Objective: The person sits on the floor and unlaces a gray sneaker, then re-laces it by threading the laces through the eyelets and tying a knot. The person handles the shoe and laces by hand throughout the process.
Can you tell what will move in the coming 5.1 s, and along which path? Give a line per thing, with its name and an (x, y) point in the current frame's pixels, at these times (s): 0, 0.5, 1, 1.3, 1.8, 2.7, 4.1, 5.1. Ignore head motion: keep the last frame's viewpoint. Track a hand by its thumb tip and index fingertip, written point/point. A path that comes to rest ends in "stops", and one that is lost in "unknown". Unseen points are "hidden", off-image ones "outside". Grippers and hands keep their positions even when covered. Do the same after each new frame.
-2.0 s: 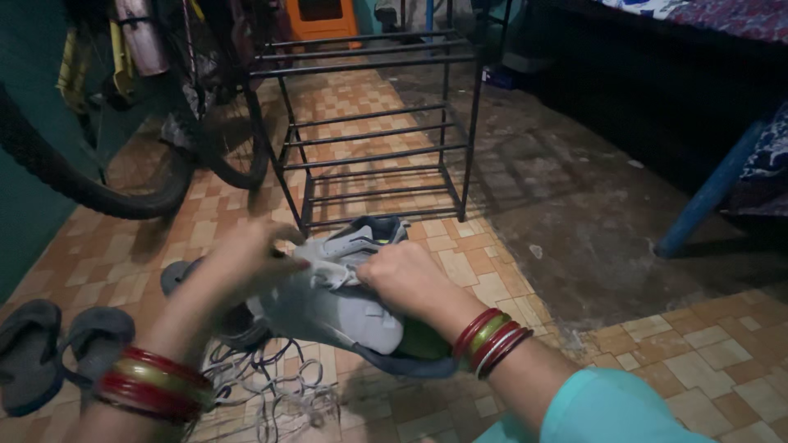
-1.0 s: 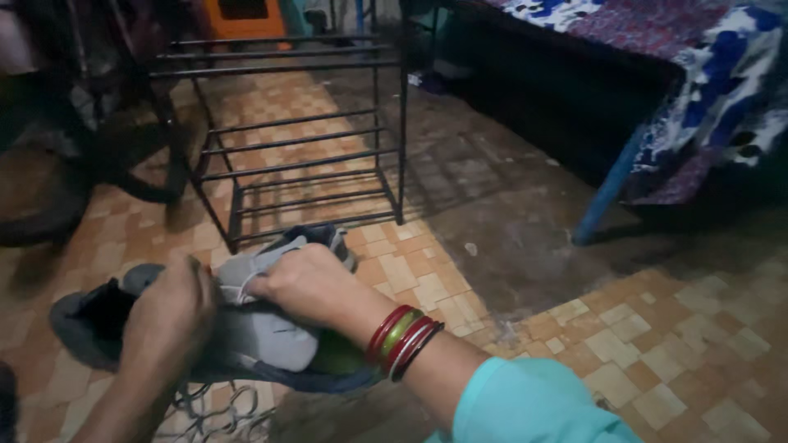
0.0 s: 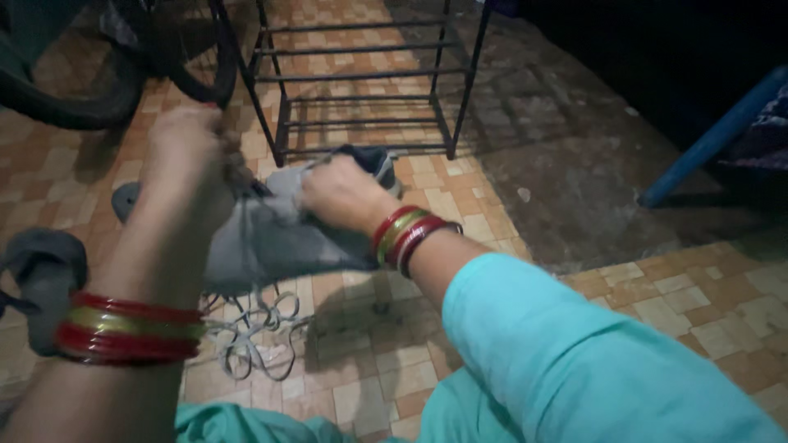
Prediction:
gray sneaker with green insole: (289, 240) (315, 222) (305, 233) (307, 236) (315, 246) (338, 251) (355, 285) (360, 283)
light gray shoelace: (246, 228) (297, 221) (279, 216) (250, 212) (260, 204) (303, 223) (299, 291) (306, 301)
left hand: (210, 111)/(212, 120) (274, 198)/(253, 186) (258, 154)/(245, 156) (210, 132)/(201, 136) (210, 133)/(226, 136) (306, 221)/(300, 212) (298, 286)/(314, 286) (314, 304)/(319, 315)
right hand: (307, 196)/(308, 199) (331, 171)/(329, 175) (308, 175)/(294, 172) (294, 197)/(279, 191) (306, 215)/(306, 213) (357, 211)/(338, 206) (336, 299)/(334, 304) (333, 305)/(328, 308)

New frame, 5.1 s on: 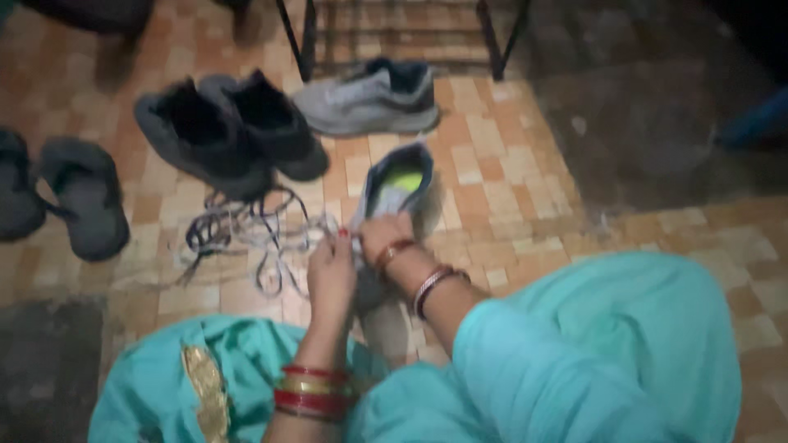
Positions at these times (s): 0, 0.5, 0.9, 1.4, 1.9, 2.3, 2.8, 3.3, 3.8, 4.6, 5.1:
gray sneaker with green insole: (392, 215) (386, 209) (379, 204) (364, 203) (360, 188) stops
light gray shoelace: (335, 230) (323, 192) (319, 197) (305, 209) (294, 157) (236, 164) (261, 201) (278, 210) (243, 126) (261, 67) (242, 56)
tangle of dark and gray shoelaces: (244, 240) (244, 240) (244, 240) (244, 240) (244, 240) (244, 240) (244, 240) (225, 221) (224, 169) (230, 101) (213, 54)
left hand: (343, 235)/(348, 246) (329, 195)/(334, 192) (330, 211)/(339, 209) (305, 223)/(308, 217) (269, 136)/(306, 136) (84, 185)/(107, 183) (285, 234)/(269, 220) (287, 221)/(277, 216) (213, 112)/(215, 105) (145, 100)/(158, 98) (227, 24)/outside
right hand: (362, 236)/(356, 239) (360, 213)/(366, 191) (380, 228)/(387, 206) (340, 205)/(343, 201) (312, 217)/(311, 184) (316, 155)/(323, 161) (165, 234)/(166, 233) (282, 208)/(266, 192) (224, 167)/(228, 111) (279, 31)/(254, 22) (214, 62)/(242, 22)

